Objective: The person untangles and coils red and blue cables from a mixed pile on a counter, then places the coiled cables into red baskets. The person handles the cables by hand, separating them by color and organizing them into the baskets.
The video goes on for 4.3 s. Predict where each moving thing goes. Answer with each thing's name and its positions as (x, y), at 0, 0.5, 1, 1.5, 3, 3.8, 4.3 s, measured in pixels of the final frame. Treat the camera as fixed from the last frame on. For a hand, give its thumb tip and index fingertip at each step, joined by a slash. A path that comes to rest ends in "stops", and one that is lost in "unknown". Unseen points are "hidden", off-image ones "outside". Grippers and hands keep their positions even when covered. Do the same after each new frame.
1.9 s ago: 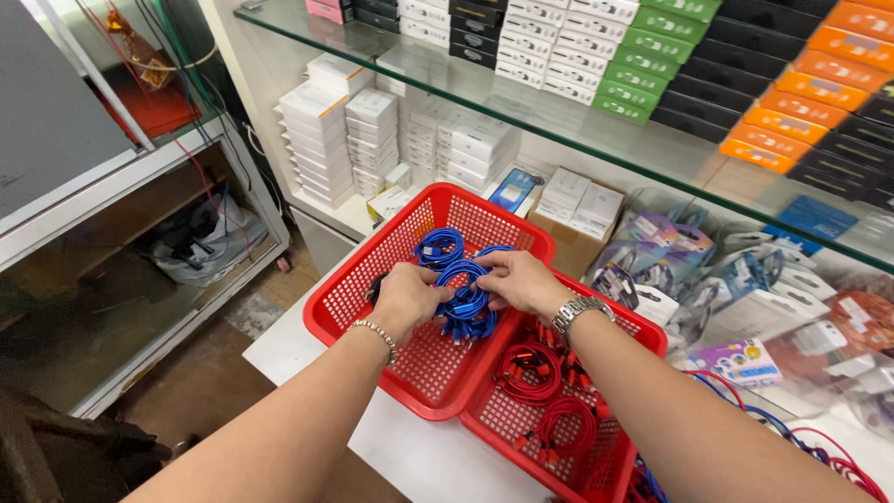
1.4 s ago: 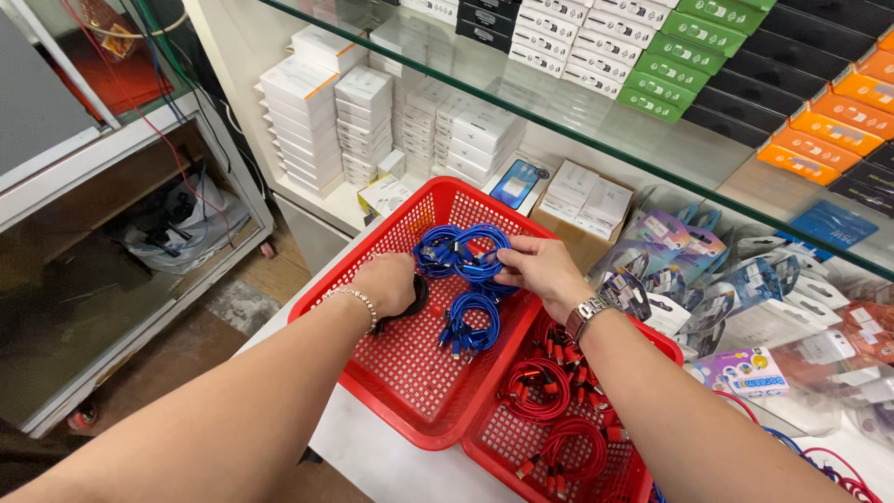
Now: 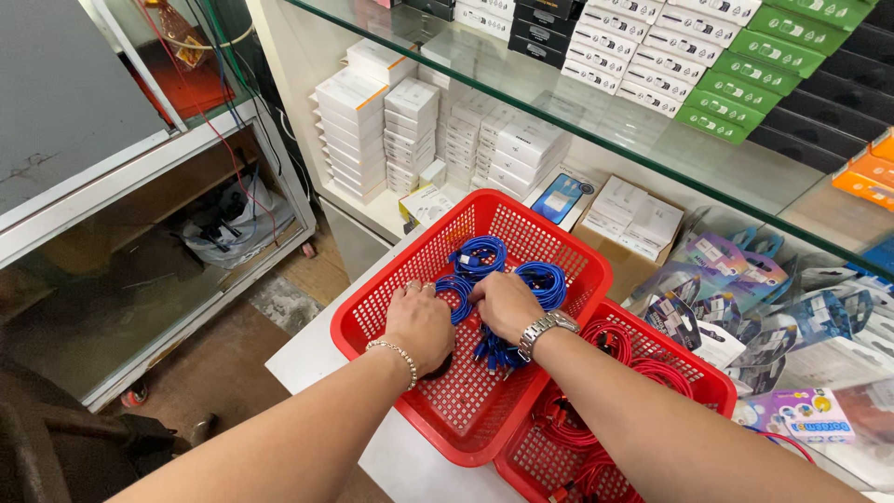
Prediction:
coiled blue cable: (453, 298) (431, 304) stops
left hand: (447, 331)/(432, 320) (499, 286)/(499, 290) (653, 349)/(638, 346) outside outside outside outside
right hand: (482, 303)/(470, 297) (520, 275)/(509, 277) (663, 337)/(637, 336) outside outside outside outside

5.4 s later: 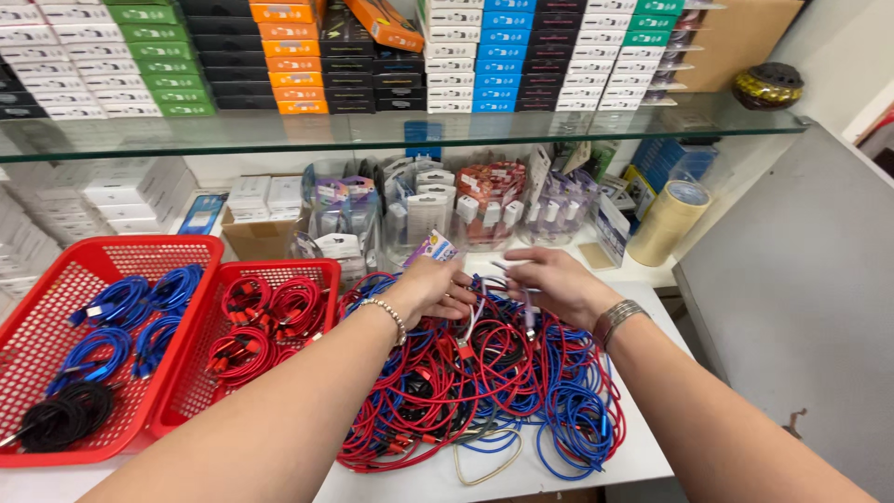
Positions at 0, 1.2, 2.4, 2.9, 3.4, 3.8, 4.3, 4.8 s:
pale lavender cable: (522, 289) (541, 282) hidden (611, 328) stops
loose red cable: (468, 328) (493, 336) (447, 283) (400, 272) (412, 214) (452, 218) (473, 241) (498, 234)
left hand: (460, 261)/(468, 284) (443, 358)/(428, 319) (384, 317)/(394, 354) (381, 265)/(385, 292) (378, 256)/(387, 269) (399, 310)/(392, 306) (445, 281)/(442, 296) (417, 299)/(378, 251)
right hand: (509, 269)/(500, 258) (544, 317)/(536, 314) (522, 243)/(504, 247) (416, 280)/(427, 272) (418, 277)/(410, 277) (431, 222)/(435, 242) (480, 185)/(463, 193) (512, 180)/(500, 198)

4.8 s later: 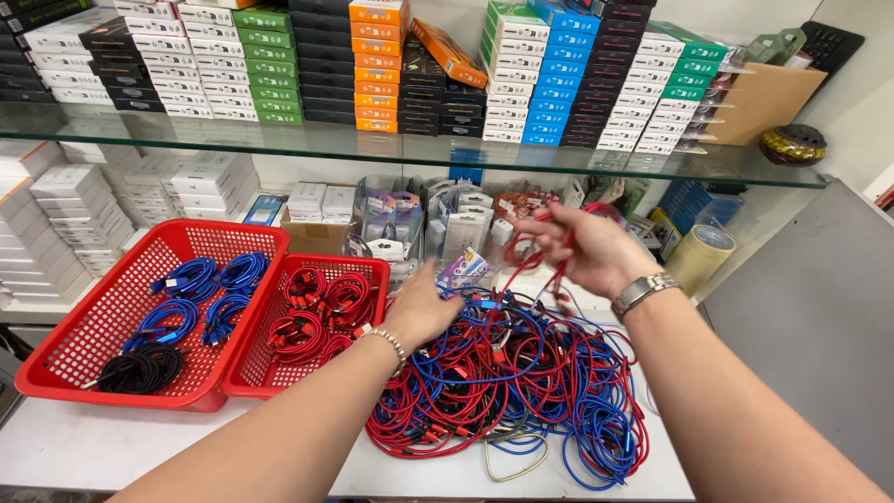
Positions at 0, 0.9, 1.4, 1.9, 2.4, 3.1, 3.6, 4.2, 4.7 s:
loose red cable: (542, 249) (420, 250) (427, 291) (434, 280) (416, 268) (395, 266) (433, 268) (405, 252) (387, 232)
left hand: (462, 300)/(430, 254) (356, 240)/(368, 262) (408, 273)/(425, 289) (320, 218)/(352, 228) (393, 307)/(401, 325) (344, 251)/(359, 261) (299, 297)/(293, 298) (397, 217)/(413, 235) (332, 238)/(356, 275)
right hand: (559, 203)/(547, 217) (458, 235)/(443, 258) (414, 251)/(406, 263) (456, 266)/(441, 281) (450, 222)/(445, 226) (418, 264)/(410, 280) (486, 243)/(473, 257) (409, 263)/(396, 251) (426, 227)/(414, 249)

